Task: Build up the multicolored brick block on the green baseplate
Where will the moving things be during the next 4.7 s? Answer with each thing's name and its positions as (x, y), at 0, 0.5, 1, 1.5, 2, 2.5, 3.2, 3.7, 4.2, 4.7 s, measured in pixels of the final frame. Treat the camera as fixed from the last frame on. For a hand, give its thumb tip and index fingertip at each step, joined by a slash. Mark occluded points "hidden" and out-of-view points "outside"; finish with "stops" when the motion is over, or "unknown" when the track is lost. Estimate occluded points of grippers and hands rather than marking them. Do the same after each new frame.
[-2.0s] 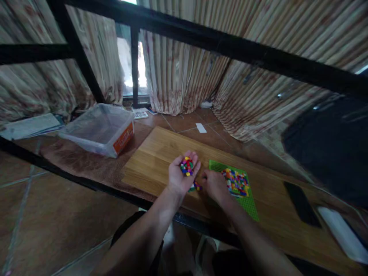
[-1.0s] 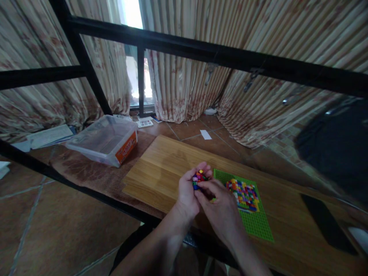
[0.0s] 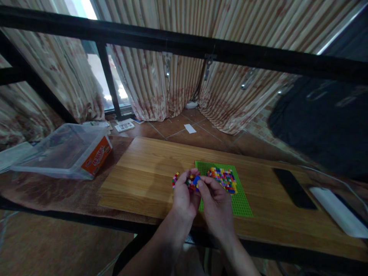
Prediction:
handful of small multicolored bricks: (191, 181) (192, 183) (192, 183) (194, 182) (193, 182) (194, 183) (201, 184) (200, 182) (195, 183) (195, 183)
small blue brick: (197, 180) (195, 179) (242, 189) (237, 185) (235, 185) (235, 187) hidden hidden hidden hidden
left hand: (189, 172)/(193, 171) (192, 172)/(196, 172) (189, 170)/(195, 170) (192, 170)/(196, 170) (191, 169)/(196, 171) (192, 170)/(197, 171) (197, 171)/(205, 169) (199, 171)/(207, 167) (194, 173)/(199, 169) (194, 173)/(198, 169)
right hand: (200, 181)/(195, 181) (198, 180)/(194, 179) (245, 189)/(242, 192) (240, 186)/(236, 187) (238, 187)/(235, 189) (239, 187)/(234, 193) (236, 183)/(231, 181) (208, 190)/(206, 188) (240, 178)/(237, 172) (248, 179)/(245, 178)

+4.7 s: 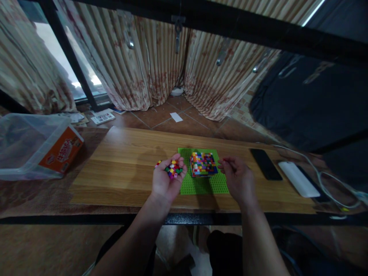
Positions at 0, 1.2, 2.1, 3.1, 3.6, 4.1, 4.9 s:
handful of small multicolored bricks: (174, 169) (174, 169) (180, 170) (182, 171) (178, 174) stops
small dark green brick: hidden hidden (185, 174) (190, 173) (210, 161) (209, 165) (210, 166)
left hand: (173, 160)/(177, 156) (174, 160)/(179, 156) (179, 158)/(188, 155) (181, 159)/(190, 157) (182, 165)/(185, 162) (181, 162)/(183, 163) (181, 161)/(183, 162)
right hand: (224, 161)/(222, 161) (212, 166)/(215, 163) (191, 174)/(188, 168) (195, 175)/(190, 170) (214, 164)/(209, 161) (212, 167)/(210, 166) (212, 167)/(211, 165)

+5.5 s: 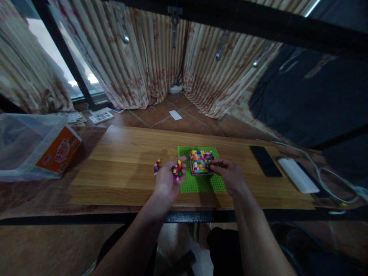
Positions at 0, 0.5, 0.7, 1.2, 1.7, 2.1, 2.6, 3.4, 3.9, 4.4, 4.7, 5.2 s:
handful of small multicolored bricks: (177, 170) (183, 177) (182, 179) (186, 178) (184, 180) (181, 176) (182, 176) (181, 176) (182, 175) (185, 176) (188, 179) (182, 174)
small yellow brick: (179, 163) (191, 164) (193, 164) (196, 164) (199, 166) (210, 162) (207, 165) hidden hidden hidden hidden hidden
small orange brick: hidden hidden hidden hidden hidden (188, 164) (189, 164) (188, 164) (189, 164) (192, 165) (196, 165) (213, 163)
left hand: (180, 162)/(185, 159) (192, 166)/(194, 162) (194, 166)/(194, 161) (196, 164)/(195, 171) (198, 168)/(195, 174) (191, 163)/(190, 168) (191, 162)/(190, 167) (190, 161)/(190, 167) (190, 162)/(191, 167) (194, 164)/(194, 169) (198, 167)/(197, 172) (186, 165)/(192, 164)
right hand: (210, 166)/(212, 163) (202, 165)/(198, 160) (195, 168)/(191, 163) (197, 166)/(194, 165) (201, 167)/(199, 166) (212, 163)/(210, 164) (209, 163)/(208, 166) (213, 162)/(213, 163) (210, 163)/(210, 165) (210, 161)/(209, 163) (200, 167)/(196, 163) (215, 162)/(213, 163)

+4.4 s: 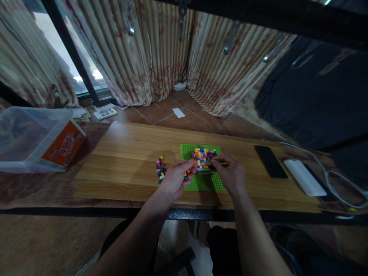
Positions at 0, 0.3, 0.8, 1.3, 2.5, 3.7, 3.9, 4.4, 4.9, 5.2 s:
small orange brick: (194, 163) (199, 163) (216, 161) (213, 162) (214, 161) hidden hidden hidden hidden hidden
small pink brick: hidden hidden hidden hidden (195, 162) (197, 165) (220, 157) (218, 163) (215, 165) hidden
left hand: (197, 162)/(197, 167) (201, 165)/(199, 171) (189, 162)/(194, 162) (191, 163)/(196, 161) (192, 163)/(196, 162) (195, 162)/(198, 167) (192, 157)/(198, 164) (189, 162)/(195, 161) (191, 165)/(196, 161) (193, 164)/(195, 162)
right hand: (213, 160)/(212, 161) (203, 165)/(199, 161) (219, 161)/(216, 161) (215, 163)/(212, 163) (215, 161)/(215, 161) (201, 167)/(197, 165) (220, 158)/(220, 157) (220, 164)/(217, 163) (218, 166)/(216, 166) (218, 165)/(218, 167)

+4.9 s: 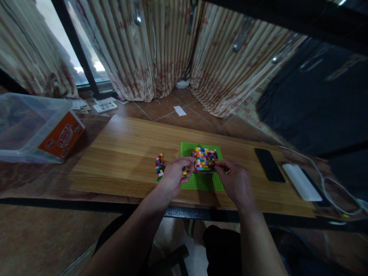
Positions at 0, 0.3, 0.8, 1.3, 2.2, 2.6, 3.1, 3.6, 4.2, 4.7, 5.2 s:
handful of small multicolored bricks: (185, 172) (186, 174) (187, 174) (186, 176) (189, 181) (184, 173) (184, 173) (184, 174) (185, 174) (189, 178) (190, 179)
small white brick: hidden hidden hidden (195, 160) (207, 167) (220, 163) (215, 165) hidden hidden hidden hidden
small dark blue brick: hidden hidden hidden hidden hidden hidden hidden hidden (193, 159) (200, 165) (202, 166)
left hand: (191, 164)/(196, 160) (193, 163)/(195, 161) (197, 160)/(195, 164) (198, 160)/(198, 163) (206, 168)/(202, 171) (193, 160)/(192, 163) (193, 160)/(193, 163) (195, 159)/(194, 163) (196, 159)/(193, 164) (202, 162)/(201, 170) (204, 164)/(202, 170)
right hand: (218, 166)/(215, 166) (217, 165)/(218, 167) (217, 162)/(218, 165) (218, 162)/(219, 164) (209, 167)/(206, 165) (222, 163)/(221, 162) (216, 165)/(215, 166) (215, 164)/(215, 162) (214, 165)/(216, 162) (205, 166)/(201, 162) (204, 166)/(201, 165)

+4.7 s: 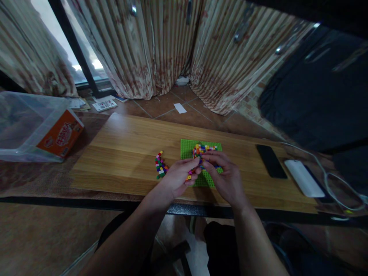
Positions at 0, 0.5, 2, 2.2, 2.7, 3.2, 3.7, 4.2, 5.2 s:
handful of small multicolored bricks: (190, 176) (191, 176) (183, 166) (184, 167) (189, 168) (191, 171) (191, 173) (187, 170) (187, 170)
small dark blue brick: (200, 162) (202, 163) (213, 162) (213, 162) hidden hidden hidden hidden hidden
small teal brick: hidden hidden (188, 157) (189, 156) (195, 160) (198, 161) (200, 160) (219, 158) (213, 162)
left hand: (203, 159)/(201, 167) (205, 161)/(203, 167) (187, 159)/(190, 154) (189, 157)/(190, 156) (195, 158)/(199, 157) (200, 161)/(201, 160) (201, 159)/(199, 167) (194, 157)/(196, 162) (195, 158)/(197, 163)
right hand: (206, 163)/(201, 159) (204, 164)/(201, 162) (213, 163)/(214, 160) (212, 163)/(214, 160) (217, 157)/(215, 157) (202, 162)/(199, 161) (203, 163)/(200, 164) (221, 158)/(217, 158) (214, 162)/(214, 162)

